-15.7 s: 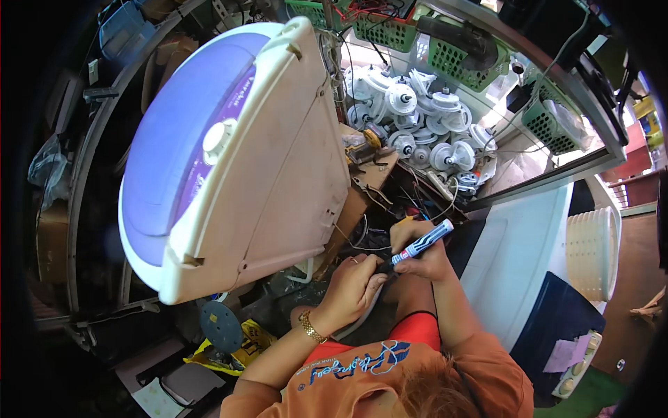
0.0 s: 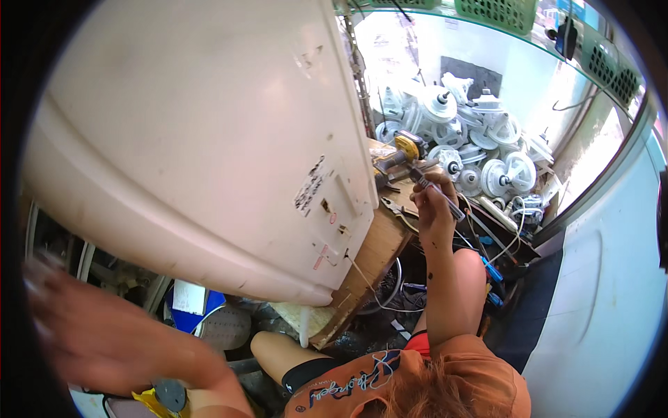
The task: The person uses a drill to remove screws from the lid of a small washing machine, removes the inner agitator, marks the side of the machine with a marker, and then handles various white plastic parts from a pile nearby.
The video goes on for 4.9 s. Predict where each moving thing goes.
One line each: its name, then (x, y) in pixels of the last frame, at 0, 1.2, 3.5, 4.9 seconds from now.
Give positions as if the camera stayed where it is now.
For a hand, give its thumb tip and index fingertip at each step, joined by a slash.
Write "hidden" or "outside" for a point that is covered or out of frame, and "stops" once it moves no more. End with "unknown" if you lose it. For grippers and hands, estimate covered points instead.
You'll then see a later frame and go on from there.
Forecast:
blue and white marker: (438, 195) (439, 223) hidden hidden
right hand: (431, 188)/(430, 183) (417, 223)/(430, 222) (632, 99)/(633, 95) (438, 221)/(427, 216)

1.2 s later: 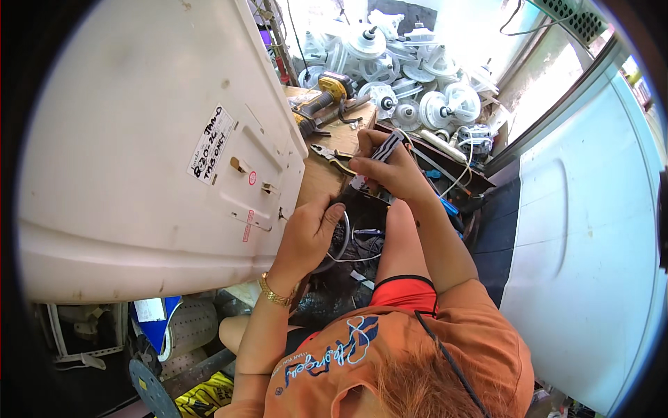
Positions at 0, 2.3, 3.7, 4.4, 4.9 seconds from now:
dark gray rag: hidden hidden hidden (371, 269) (368, 247)
left hand: (340, 205)/(333, 207) (351, 293)/(351, 276) (354, 281)/(356, 277) (351, 295)/(353, 289) (366, 257)/(359, 240)

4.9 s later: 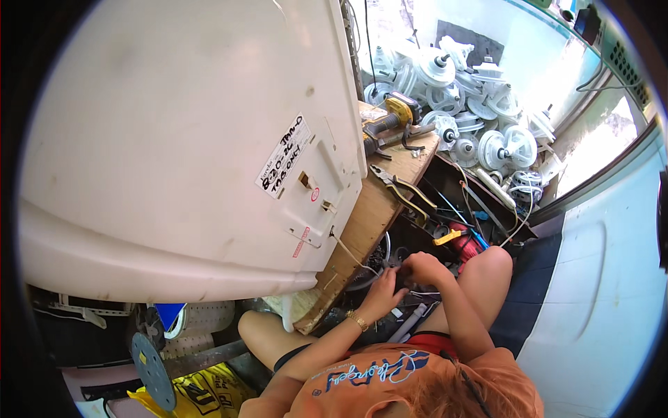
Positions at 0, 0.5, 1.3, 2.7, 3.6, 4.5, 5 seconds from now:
dark gray rag: (404, 277) (395, 256) (405, 282) (383, 294) (385, 303) (397, 275) (407, 299)
left hand: (403, 289)/(400, 270) (393, 252)/(396, 247) (409, 278)/(408, 271) (390, 294)/(383, 284) (389, 297)/(387, 292) (394, 269)/(396, 256) (407, 315)/(414, 302)
right hand: (408, 281)/(407, 274) (449, 214)/(437, 205) (589, 131)/(568, 120) unknown

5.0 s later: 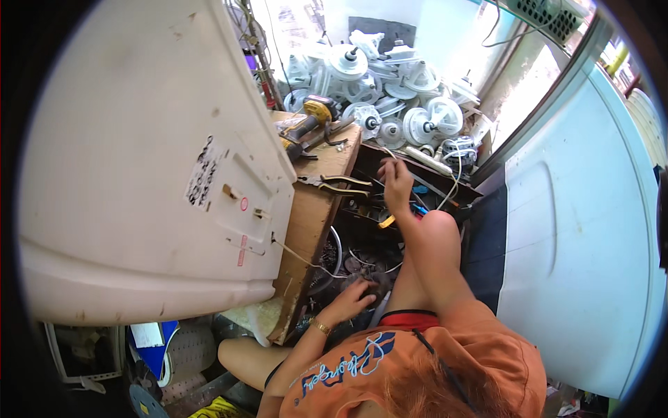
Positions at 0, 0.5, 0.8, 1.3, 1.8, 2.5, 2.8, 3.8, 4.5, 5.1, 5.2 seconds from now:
white power cord: (350, 276) (350, 276) (386, 261) (378, 262) (351, 245) (272, 137) (274, 167) (267, 203) (274, 197) (268, 209) (261, 205)
left hand: (373, 299)/(376, 285) (334, 297)/(327, 288) (340, 285)/(323, 268) (321, 269)/(311, 260) (309, 264)/(308, 251) (298, 266)/(256, 244) (303, 264)/(276, 223) (297, 283)/(277, 245) (288, 266)/(262, 223) (295, 286)/(275, 252) (302, 288)/(278, 250)
right hand: (388, 162)/(383, 164) (436, 161)/(436, 159) (450, 160)/(451, 160) (439, 164)/(444, 148) (351, 266)/(339, 259) (245, 155)/(254, 147) (278, 181)/(283, 178) (247, 215)/(252, 203) (284, 206)/(275, 196) (284, 256)/(280, 242) (250, 223)/(249, 210)

